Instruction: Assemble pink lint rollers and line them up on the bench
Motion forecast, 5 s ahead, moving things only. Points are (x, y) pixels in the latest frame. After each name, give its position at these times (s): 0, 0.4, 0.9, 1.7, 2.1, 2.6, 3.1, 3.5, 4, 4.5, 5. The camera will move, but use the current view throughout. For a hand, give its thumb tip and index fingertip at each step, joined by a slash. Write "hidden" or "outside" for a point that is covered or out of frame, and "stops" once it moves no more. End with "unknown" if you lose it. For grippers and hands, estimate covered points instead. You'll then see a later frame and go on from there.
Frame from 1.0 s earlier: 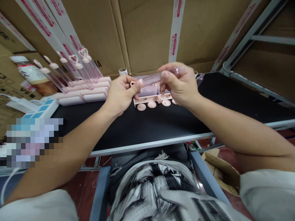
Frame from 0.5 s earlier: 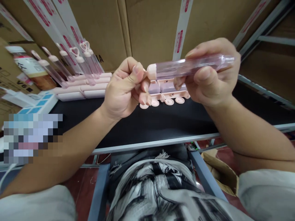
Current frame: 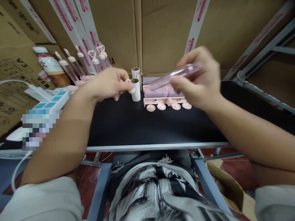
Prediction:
clear purple handle tube: (156, 89) (140, 95) (140, 94) (139, 94) (139, 94) (139, 94) (140, 95) (140, 94) (138, 86) (172, 86) (160, 105)
pink heart-loop cap: (131, 88) (132, 101) (132, 102) (132, 103) stops
left hand: (134, 88)/(125, 85) (133, 105)/(131, 103) (134, 108)/(130, 104) (122, 73)/(123, 72) (135, 79)/(139, 74) (137, 83)/(140, 81) (139, 85)/(140, 81) (139, 87)/(140, 82) (138, 78)/(135, 78) (165, 107)/(166, 103) (137, 105)/(129, 105)

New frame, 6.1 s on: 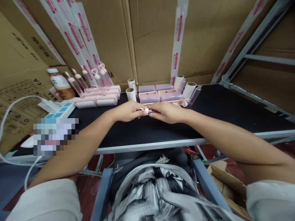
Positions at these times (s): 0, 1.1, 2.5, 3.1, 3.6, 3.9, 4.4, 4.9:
clear purple handle tube: (153, 111) (149, 116) (121, 115) stops
pink heart-loop cap: (145, 111) (143, 114) (123, 104) hidden hidden hidden hidden hidden
white lint roll: (131, 95) (131, 95) (131, 95) (131, 99) (129, 99) (126, 97) (137, 107) (138, 110)
pink round end plug: hidden hidden (145, 113) (146, 114) (148, 116) (149, 122) (147, 122) (150, 121)
left hand: (148, 114)/(143, 118) (147, 117)/(139, 121) (129, 106)/(123, 108) (129, 95)/(127, 87) (132, 97)/(131, 90) (133, 96)/(129, 87) (144, 108)/(142, 91) (144, 110)/(140, 104)
right hand: (150, 116)/(146, 115) (146, 117)/(152, 122) (150, 117)/(148, 116) (149, 118)/(151, 119) (149, 119)/(154, 121) (150, 126)/(151, 123) (149, 128)/(148, 127) (152, 124)/(156, 122)

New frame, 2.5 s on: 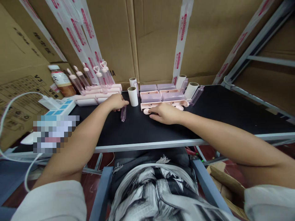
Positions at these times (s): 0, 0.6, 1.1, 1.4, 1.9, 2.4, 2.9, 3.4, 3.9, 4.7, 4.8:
white lint roll: (133, 96) (134, 97) (132, 97) (130, 94) (144, 104) (143, 107) (147, 113) (149, 114) (149, 114) (147, 112) (147, 112)
pink round end plug: (147, 112) (147, 113) (149, 115) (150, 122) (148, 121) (151, 120) (163, 97) (152, 102) (151, 102) stops
left hand: (130, 105)/(124, 106) (131, 94)/(128, 85) (134, 95)/(132, 89) (135, 94)/(131, 85) (146, 107)/(145, 90) (146, 109)/(142, 103) (151, 114)/(149, 97) (156, 113)/(152, 94) (155, 113)/(152, 95) (155, 112)/(148, 92) (154, 111)/(147, 92)
right hand: (151, 116)/(149, 115) (151, 117)/(152, 119) (150, 118)/(155, 120) (152, 125)/(153, 122) (150, 127)/(150, 127) (153, 123)/(157, 121) (160, 99)/(160, 96) (151, 108)/(155, 105) (151, 108)/(153, 106) (152, 111)/(152, 90) (152, 112)/(151, 91)

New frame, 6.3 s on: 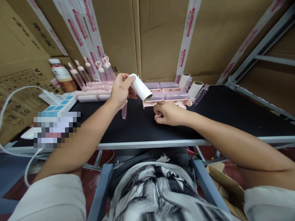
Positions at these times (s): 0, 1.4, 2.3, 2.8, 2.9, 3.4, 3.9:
white lint roll: (140, 88) (152, 95) (139, 85) (138, 86) (138, 86) (137, 86) (145, 94)
pink round end plug: (157, 115) (157, 99) hidden hidden hidden hidden hidden
pink roller frame: (152, 104) (152, 104) (152, 104) (153, 104) (153, 104) (147, 106) (157, 114)
left hand: (135, 75)/(129, 79) (147, 79)/(151, 90) (141, 78)/(136, 73) (141, 79)/(136, 73) (140, 78)/(135, 73) (140, 77)/(135, 72) (146, 86)/(145, 82)
right hand: (158, 118)/(158, 117) (153, 114)/(153, 105) (166, 96)/(162, 96) (162, 103)/(165, 103) (161, 104)/(164, 105) (157, 111)/(155, 109) (164, 101)/(159, 100)

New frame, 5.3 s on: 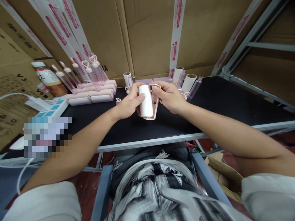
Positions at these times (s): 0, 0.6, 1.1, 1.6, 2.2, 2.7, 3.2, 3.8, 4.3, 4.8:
clear purple handle tube: (118, 104) (118, 104) (118, 104) (118, 104) (118, 104) (117, 112) (119, 128) (140, 100) (142, 102) (143, 102)
white lint roll: (146, 101) (151, 102) (148, 101) (151, 103) (147, 100) (129, 92) (106, 83) (121, 92) (127, 94) (130, 96)
pink roller frame: (155, 103) (159, 103) (156, 103) (159, 105) (155, 100) (139, 92) (117, 83) (130, 96) (134, 98) (137, 99)
left hand: (147, 93)/(146, 89) (153, 94)/(150, 90) (158, 104)/(148, 81) (159, 107)/(151, 85) (153, 105)/(145, 79) unknown
right hand: (151, 87)/(147, 88) (150, 86)/(149, 86) (153, 88)/(145, 86) (152, 84)/(149, 89) (168, 75)/(155, 75) (129, 114)/(116, 112) (121, 131)/(122, 125) (141, 103)/(132, 97) (140, 103)/(134, 102) (141, 103)/(143, 108)

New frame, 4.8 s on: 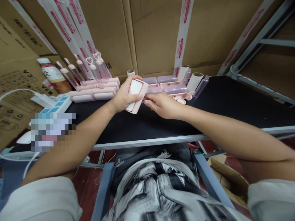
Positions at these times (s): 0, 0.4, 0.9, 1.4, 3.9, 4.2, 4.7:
clear purple handle tube: (147, 100) (164, 74) (160, 77) (154, 88) (236, 48) stops
white lint roll: (134, 94) (152, 52) (148, 58) (140, 75) hidden hidden hidden
pink roller frame: (141, 97) (160, 62) (158, 64) (149, 80) (219, 70) stops
translucent purple roller cover: hidden (152, 93) (133, 87) (135, 72) (219, 75) stops
clear purple handle tube: (201, 87) (201, 87) (201, 87) (201, 87) (201, 87) (209, 84) (186, 85)
left hand: (146, 99)/(141, 80) (151, 98)/(148, 84) (136, 83)/(131, 78) (131, 81)/(131, 66) (153, 97)/(151, 94) (154, 95)/(153, 94) (159, 94)/(159, 85)
right hand: (144, 102)/(146, 107) (162, 68)/(159, 79) (158, 72)/(156, 82) (149, 86)/(153, 92) (209, 61)/(214, 69) (208, 74)/(214, 78) (182, 75)/(191, 82)

